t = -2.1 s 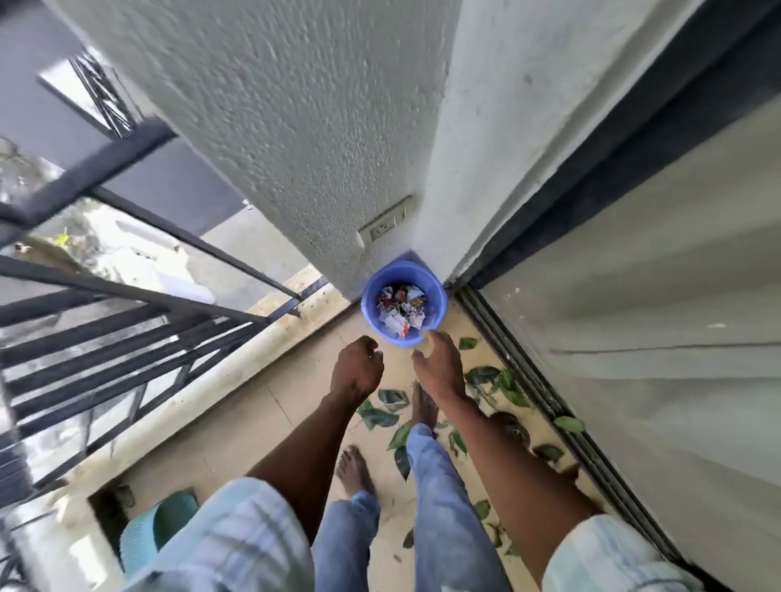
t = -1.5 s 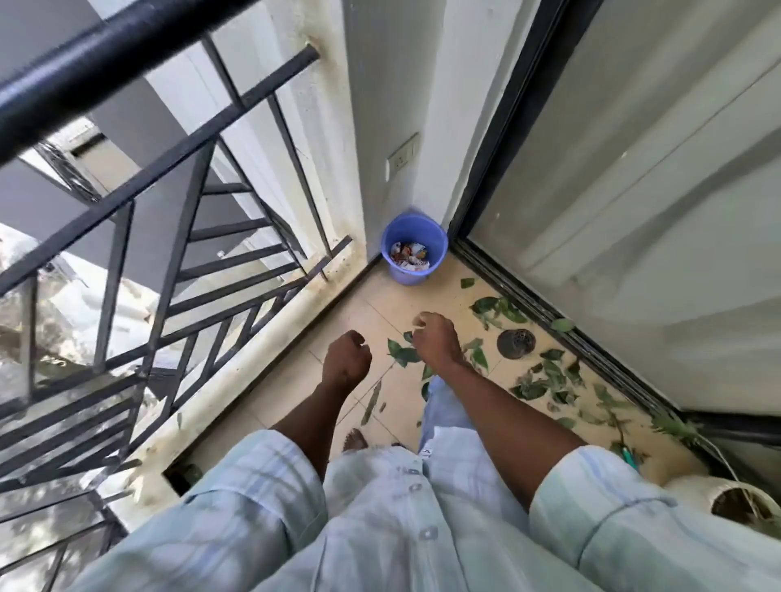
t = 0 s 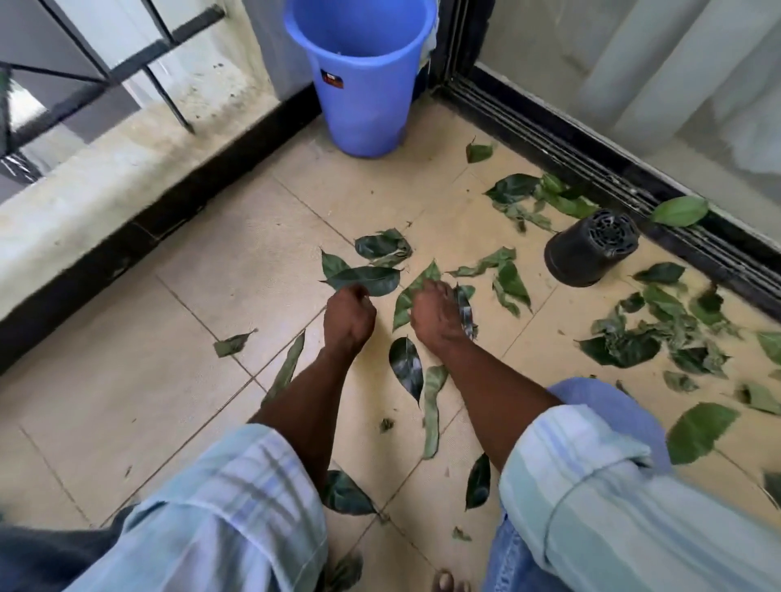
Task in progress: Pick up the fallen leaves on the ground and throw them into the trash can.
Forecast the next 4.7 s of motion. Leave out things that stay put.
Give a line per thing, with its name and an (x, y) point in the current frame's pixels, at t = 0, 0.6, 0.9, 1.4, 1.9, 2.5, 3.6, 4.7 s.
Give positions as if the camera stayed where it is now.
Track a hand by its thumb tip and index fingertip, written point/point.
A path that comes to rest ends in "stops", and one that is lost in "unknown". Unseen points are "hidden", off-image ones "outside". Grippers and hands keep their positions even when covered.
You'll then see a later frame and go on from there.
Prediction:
bunch of green leaves: (364, 281) (362, 281) (355, 280) (326, 316) (307, 303) (319, 310) (358, 293) (306, 307)
left hand: (361, 300)/(368, 295) (347, 271)/(363, 278) (298, 297)/(310, 291) (308, 314)/(316, 305) (299, 306)/(304, 297) (304, 298)/(311, 292) (343, 281)/(351, 269) (302, 306)/(306, 293)
right hand: (416, 306)/(418, 293) (355, 303)/(346, 294) (378, 279)/(371, 256) (388, 292)/(375, 286) (334, 291)/(320, 282) (372, 301)/(366, 301) (406, 272)/(397, 257) (369, 283)/(360, 266)

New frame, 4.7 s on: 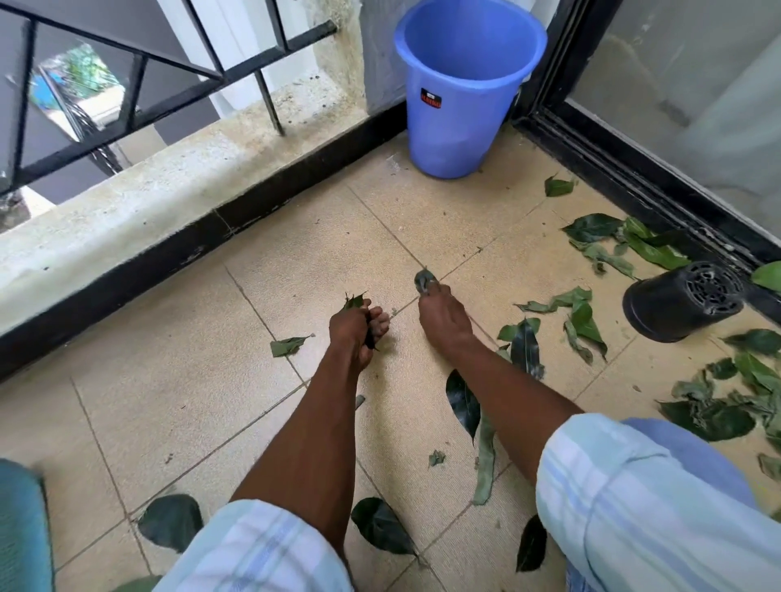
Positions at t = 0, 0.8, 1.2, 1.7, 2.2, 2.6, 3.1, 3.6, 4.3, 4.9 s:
bunch of green leaves: (364, 320) (270, 363) (270, 384) (271, 385) (260, 383) (284, 375) (362, 352) (482, 344) (511, 347) (477, 332)
small folded green leaf: (288, 347) (288, 347) (288, 347) (288, 347) (282, 313) (329, 390) hidden hidden hidden hidden
long narrow green leaf: hidden (326, 398) (319, 393) (266, 332) (229, 341) (242, 342) (336, 308) (483, 293) (515, 306) (467, 287)
left hand: (365, 318)/(372, 306) (273, 358)/(273, 352) (259, 355)/(271, 365) (251, 339)/(276, 356) (246, 378)/(254, 352) (272, 372)/(286, 356) (370, 322)/(369, 328) (492, 330)/(504, 327) (529, 329)/(524, 338) (473, 333)/(487, 313)
right hand: (434, 305)/(426, 286) (318, 362)/(319, 349) (348, 366)/(340, 375) (294, 351)/(295, 349) (308, 325)/(289, 315) (344, 391)/(328, 368) (414, 367)/(405, 367) (508, 345)/(505, 333) (554, 351)/(563, 346) (520, 354)/(519, 318)

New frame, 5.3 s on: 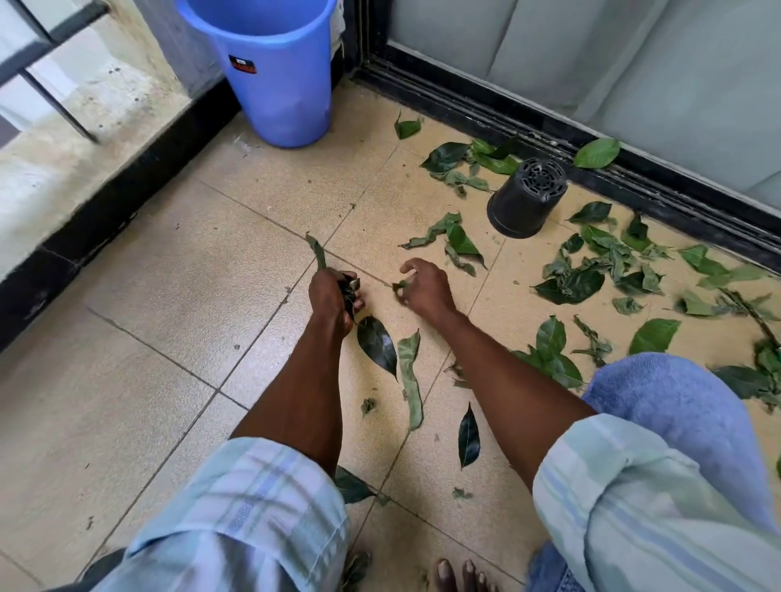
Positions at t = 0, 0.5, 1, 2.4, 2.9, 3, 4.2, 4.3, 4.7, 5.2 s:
bunch of green leaves: (348, 293) (352, 296) (409, 290) (379, 304) (401, 269) (398, 272) (343, 290) (334, 290) (300, 337) (285, 356)
long pale curled leaf: (410, 378) (410, 378) (410, 378) (393, 274) hidden hidden hidden hidden hidden hidden
left hand: (344, 283)/(353, 278) (322, 253)/(358, 283) (417, 273)/(427, 274) (386, 288)/(396, 286) (401, 250)/(404, 254) (398, 257)/(401, 260) (338, 282)/(342, 277) (332, 277)/(338, 270) (299, 323)/(299, 321) (279, 350)/(272, 355)
right hand: (410, 294)/(401, 278) (391, 335)/(384, 328) (434, 286)/(429, 277) (392, 297)/(382, 290) (456, 271)/(450, 256) (457, 273)/(452, 263) (373, 252)/(388, 234) (351, 267)/(356, 255) (311, 323)/(307, 315) (366, 410)/(356, 394)

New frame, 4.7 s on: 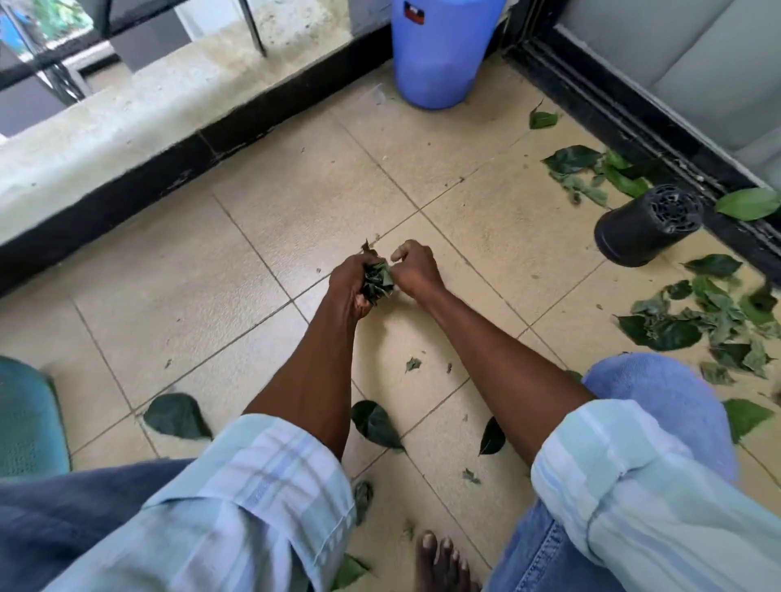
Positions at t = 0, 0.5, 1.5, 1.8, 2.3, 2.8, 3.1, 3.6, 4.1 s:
bunch of green leaves: (377, 280) (358, 292) (352, 295) (341, 292) (379, 292) (535, 219) (581, 163) (643, 35) (535, 151)
broad dark green leaf: (376, 424) (376, 424) (376, 424) (378, 430) (418, 296) hidden hidden hidden hidden
left hand: (380, 267)/(381, 265) (355, 285)/(349, 286) (352, 283)/(349, 283) (342, 281)/(339, 282) (387, 278)/(384, 276) (562, 196)/(562, 200) (579, 148)/(590, 143) (648, 13)/(668, 10) (537, 137)/(546, 139)
right hand: (391, 271)/(390, 263) (410, 368)/(406, 350) (411, 352)/(404, 349) (368, 418)/(365, 413) (443, 297)/(443, 284) (559, 202)/(557, 200) (603, 159)/(612, 155) (715, 36)/(721, 37) (554, 199)/(565, 184)

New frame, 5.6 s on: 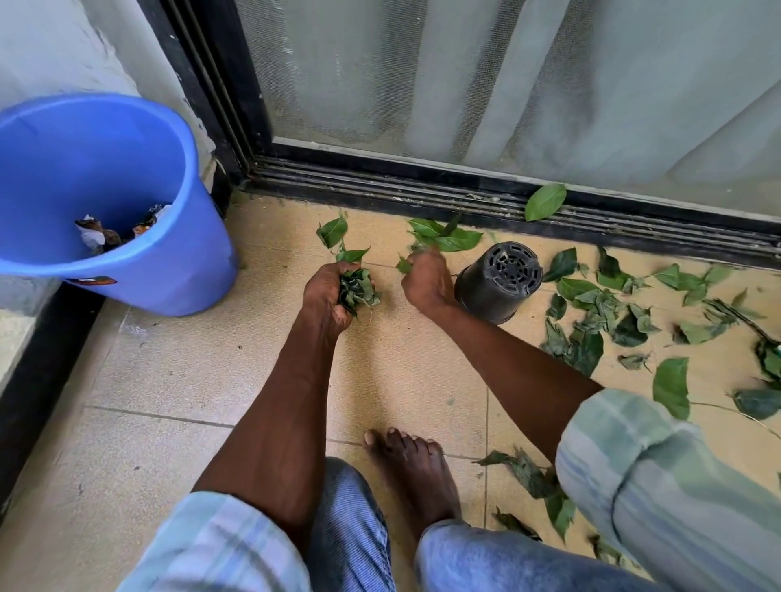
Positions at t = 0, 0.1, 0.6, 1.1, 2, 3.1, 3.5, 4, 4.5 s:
bunch of green leaves: (358, 287) (357, 286) (354, 287) (339, 287) (293, 286) (125, 213) (125, 213) hidden hidden
small pointed green leaf: (332, 231) (332, 231) (332, 231) (332, 231) (324, 261) hidden hidden hidden hidden
cluster of bright green leaves: (444, 236) (444, 236) (442, 232) (410, 262) (328, 263) hidden hidden hidden hidden
left hand: (358, 272)/(362, 270) (359, 270)/(363, 269) (357, 270)/(361, 267) (339, 273)/(343, 268) (286, 270)/(285, 266) outside (378, 83)/(380, 101) (510, 200)/(515, 208) (513, 215)/(524, 217)
right hand: (417, 276)/(408, 265) (420, 271)/(415, 256) (427, 248)/(430, 244) (420, 268)/(410, 246) (329, 275)/(328, 255) (147, 140)/(134, 117) (403, 121)/(394, 113) (567, 229)/(565, 222) (544, 223)/(542, 220)

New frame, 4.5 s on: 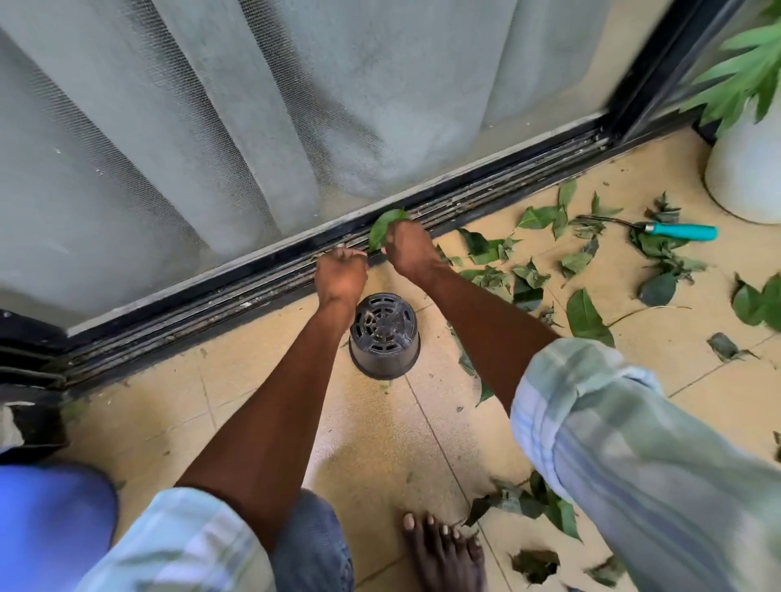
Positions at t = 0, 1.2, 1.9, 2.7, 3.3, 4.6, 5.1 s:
oval light green leaf: (386, 227) (299, 312) hidden hidden hidden hidden hidden
handful of dark and wilted leaves: (476, 372) (476, 372) (476, 372) (507, 378) (503, 404) (483, 375) (469, 370)
left hand: (355, 265)/(367, 261) (296, 297)/(307, 290) (502, 304)/(518, 324) (438, 364)/(451, 364) (461, 348)/(479, 353) (405, 347)/(430, 350) (489, 327)/(493, 353)
right hand: (394, 245)/(391, 242) (372, 282)/(360, 279) (497, 333)/(510, 315) (539, 382)/(525, 372) (520, 371)/(520, 361) (495, 384)/(489, 377) (479, 360)/(469, 361)

